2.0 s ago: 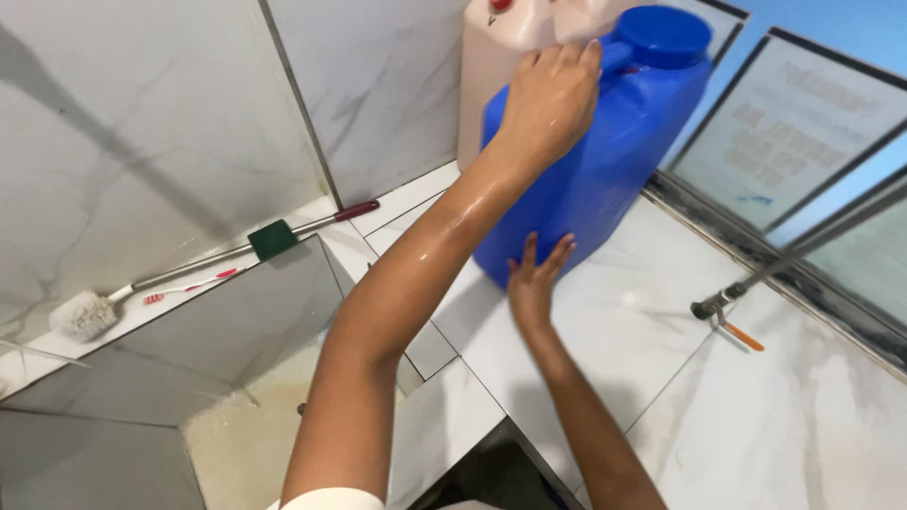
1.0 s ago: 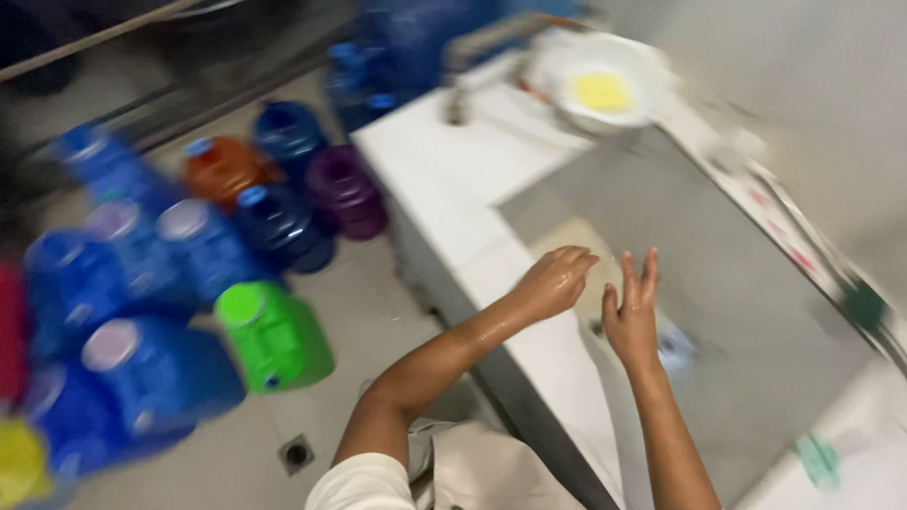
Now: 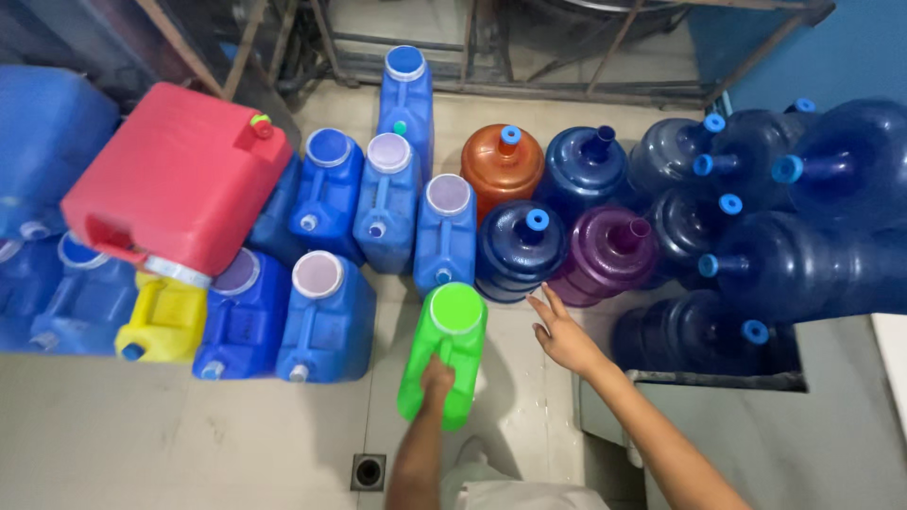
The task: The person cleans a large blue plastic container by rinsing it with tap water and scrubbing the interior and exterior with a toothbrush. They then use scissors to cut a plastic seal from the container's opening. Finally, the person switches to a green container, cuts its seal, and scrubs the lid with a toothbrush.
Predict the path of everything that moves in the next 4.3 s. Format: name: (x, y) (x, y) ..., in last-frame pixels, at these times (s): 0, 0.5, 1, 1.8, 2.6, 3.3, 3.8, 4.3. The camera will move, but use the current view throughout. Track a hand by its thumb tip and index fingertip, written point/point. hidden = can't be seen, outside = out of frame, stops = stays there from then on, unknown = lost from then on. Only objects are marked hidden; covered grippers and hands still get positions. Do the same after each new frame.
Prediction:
green jerrycan: (444, 361) (615, 348) hidden outside outside outside outside outside
round green lid: (455, 307) (786, 282) hidden outside hidden outside outside outside
long white plastic seal strip: hidden (787, 337) hidden outside outside outside outside outside
left hand: (450, 368)/(442, 356) (556, 311)/(547, 272) outside outside outside outside outside outside
right hand: (538, 331)/(531, 298) (850, 363)/(880, 320) outside outside outside outside outside outside

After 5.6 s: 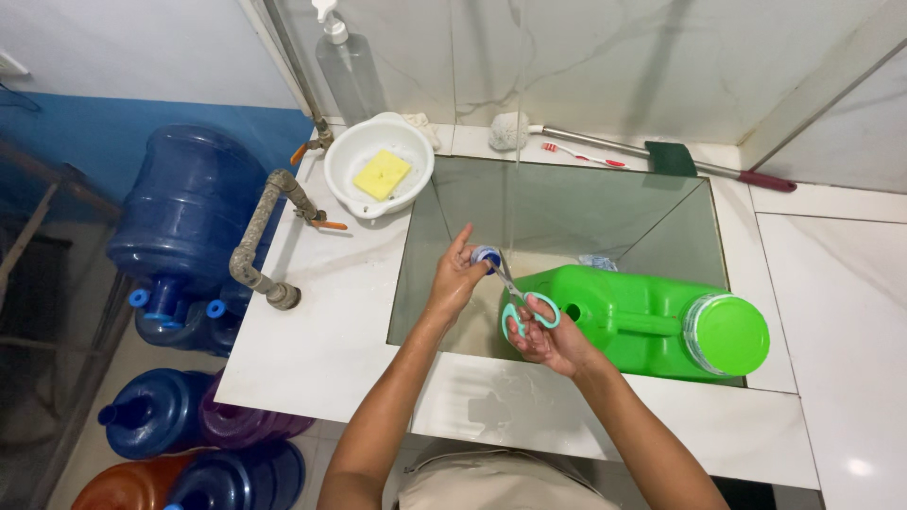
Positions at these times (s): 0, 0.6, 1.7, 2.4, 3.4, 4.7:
green jerrycan: (631, 323) (631, 323) (631, 323) (631, 323) (578, 314) (481, 294)
round green lid: (730, 334) (730, 334) (730, 334) (730, 334) (653, 323) (532, 290)
teal-handled scissors: (520, 300) (520, 315) (472, 290) (544, 234) (694, 292) (558, 291)
small dark blue cap: (486, 259) (484, 272) (470, 282) (498, 268) (360, 266) (362, 261)
long white plastic seal strip: (690, 333) (690, 333) (690, 333) (690, 333) (613, 318) hidden
small plastic cap seal: (482, 252) (480, 266) (470, 278) (520, 243) hidden hidden
left hand: (488, 264)/(470, 227) (487, 281)/(476, 236) (483, 293)/(474, 243) (499, 281)/(496, 239) (405, 246)/(398, 238) (514, 285)/(511, 266)
right hand: (532, 294)/(518, 329) (532, 305)/(516, 342) (489, 296)/(492, 276) (530, 238)/(539, 235) (679, 293)/(692, 293) (547, 288)/(550, 271)

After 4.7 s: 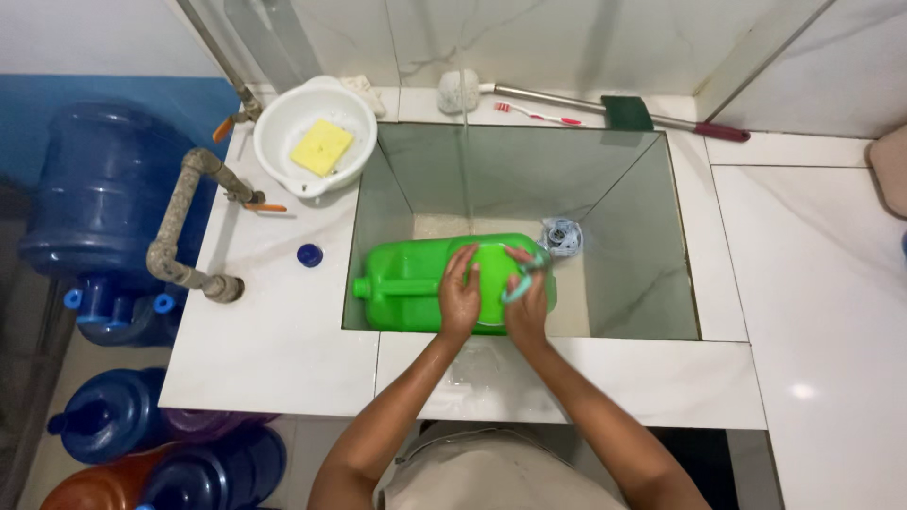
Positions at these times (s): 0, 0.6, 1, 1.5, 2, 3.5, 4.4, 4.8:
round green lid: (492, 283) (503, 297) (504, 289) (495, 290) (498, 297) (433, 252) (384, 274) (380, 251)
teal-handled scissors: (524, 276) (564, 253) (481, 227) (522, 269) (469, 238) (469, 281) (395, 261) (551, 151)
long white plastic seal strip: hidden (535, 297) (542, 294) (494, 251) (503, 337) (420, 215) (380, 248) (467, 195)
left hand: (479, 272)/(476, 251) (498, 285)/(498, 258) (493, 324)/(465, 291) (480, 290)/(466, 258) (475, 313)/(455, 290) (435, 229)/(434, 209) (418, 251)/(416, 227) (392, 266)/(390, 250)
right hand: (513, 274)/(515, 255) (542, 242)/(535, 227) (473, 230)/(468, 236) (511, 263)/(519, 246) (469, 237)/(466, 242) (486, 268)/(471, 309) (433, 255)/(428, 239) (544, 162)/(548, 151)

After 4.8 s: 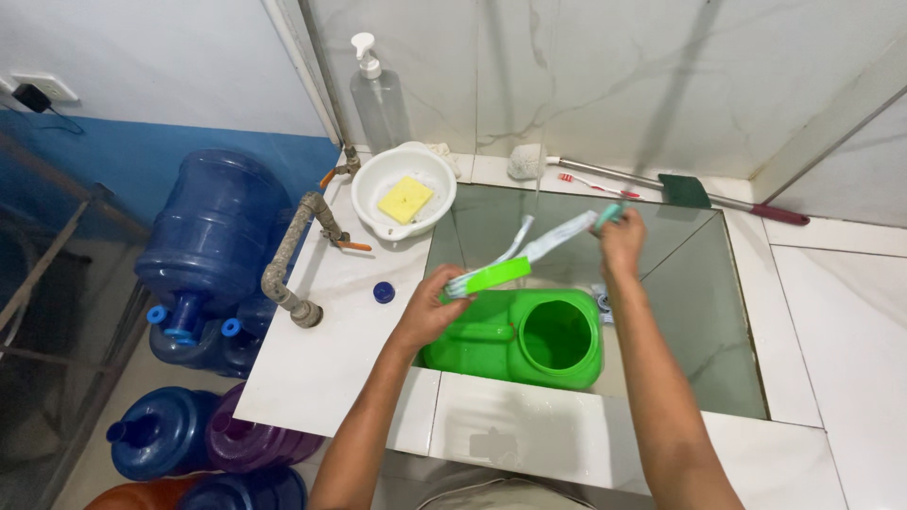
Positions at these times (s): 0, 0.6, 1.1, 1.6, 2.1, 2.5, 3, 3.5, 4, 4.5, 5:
round green lid: (489, 276) (394, 230) (296, 256) (392, 289) (480, 268) (464, 235) (470, 244) (469, 242) (442, 225) (386, 221) (534, 235)
teal-handled scissors: (612, 213) (578, 253) (384, 272) stops
yellow sponge: (405, 198) (405, 198) (405, 198) (401, 210) (473, 231) (474, 255) (492, 201) (482, 243) (456, 248) (397, 195) (397, 195)
left hand: (470, 300)/(469, 285) (395, 256)/(390, 237) (300, 279)/(278, 245) (386, 296)/(393, 264) (477, 279)/(479, 249) (450, 232)/(467, 224) (439, 223)/(461, 225) (451, 216)/(481, 218) (422, 207)/(443, 192) (350, 206)/(394, 193) (510, 210)/(521, 214)
right hand: (601, 223)/(606, 214) (580, 260)/(593, 249) (402, 277)/(399, 277) (411, 208)/(397, 189) (466, 232)/(473, 215) (472, 253)/(489, 232) (483, 208)/(492, 200) (484, 232)/(496, 224) (458, 264)/(457, 251) (485, 182)/(477, 179) (532, 176)/(526, 187)

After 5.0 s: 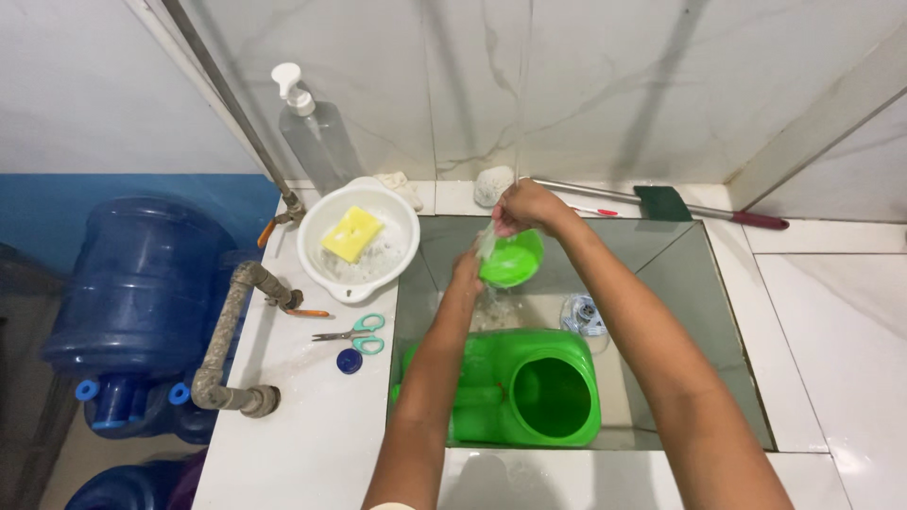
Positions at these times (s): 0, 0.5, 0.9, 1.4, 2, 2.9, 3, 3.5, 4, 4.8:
round green lid: (510, 256) (491, 263) (507, 253) (493, 254) (513, 206) (505, 221) (496, 229) (481, 224) (500, 222) (507, 208)
left hand: (481, 232)/(494, 234) (496, 223)/(498, 226) (502, 217)/(499, 214) (493, 250)/(496, 241) (479, 233)/(474, 210) (468, 211)/(476, 206) (472, 225)/(475, 215) (461, 224)/(458, 208) (471, 222)/(470, 202) (472, 253)/(481, 234)
right hand: (503, 202)/(497, 215) (496, 196)/(488, 206) (495, 192)/(487, 200) (501, 192)/(494, 205) (513, 252)/(498, 239) (496, 258)/(505, 241) (500, 232)/(502, 232) (503, 200)/(497, 209) (503, 259)/(490, 237) (521, 258)/(500, 248)

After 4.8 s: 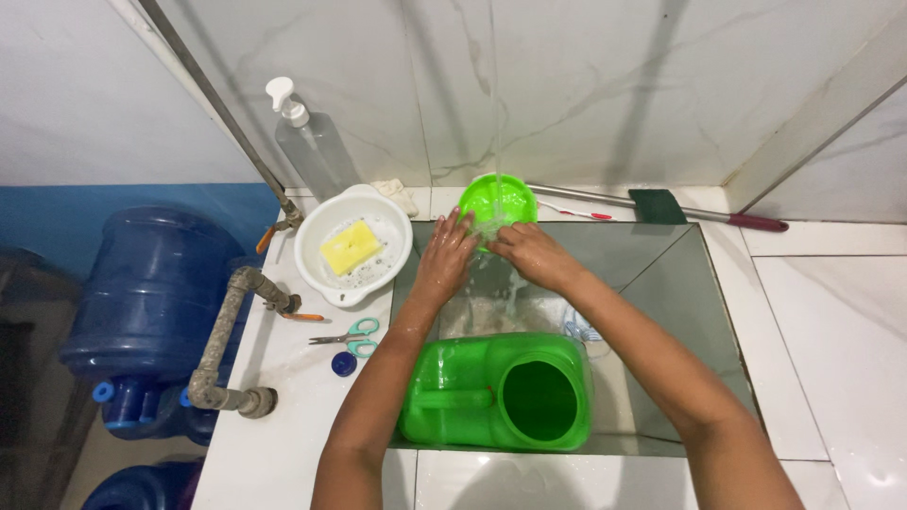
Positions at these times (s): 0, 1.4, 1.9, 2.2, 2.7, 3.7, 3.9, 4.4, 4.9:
round green lid: (497, 210) (525, 277) (513, 295) (504, 312) (455, 263) (434, 250) (472, 271) (449, 302) (444, 298)
red and white toothbrush: (574, 213) (566, 196) (572, 263) (584, 285) (540, 286) (468, 324) (518, 283) (460, 324) (450, 355)
left hand: (465, 254)/(472, 235) (518, 277)/(517, 266) (502, 307)/(511, 289) (489, 323)/(504, 308) (434, 275)/(439, 245) (394, 255)/(429, 230) (439, 274)/(443, 254) (414, 273)/(454, 258) (456, 306)/(431, 251)
right hand: (511, 258)/(490, 248) (580, 223)/(577, 212) (583, 288)/(568, 276) (583, 300)/(566, 291) (537, 292)/(531, 277) (500, 313)/(497, 297) (499, 290)/(502, 278) (504, 314)/(485, 282) (493, 348)/(480, 349)

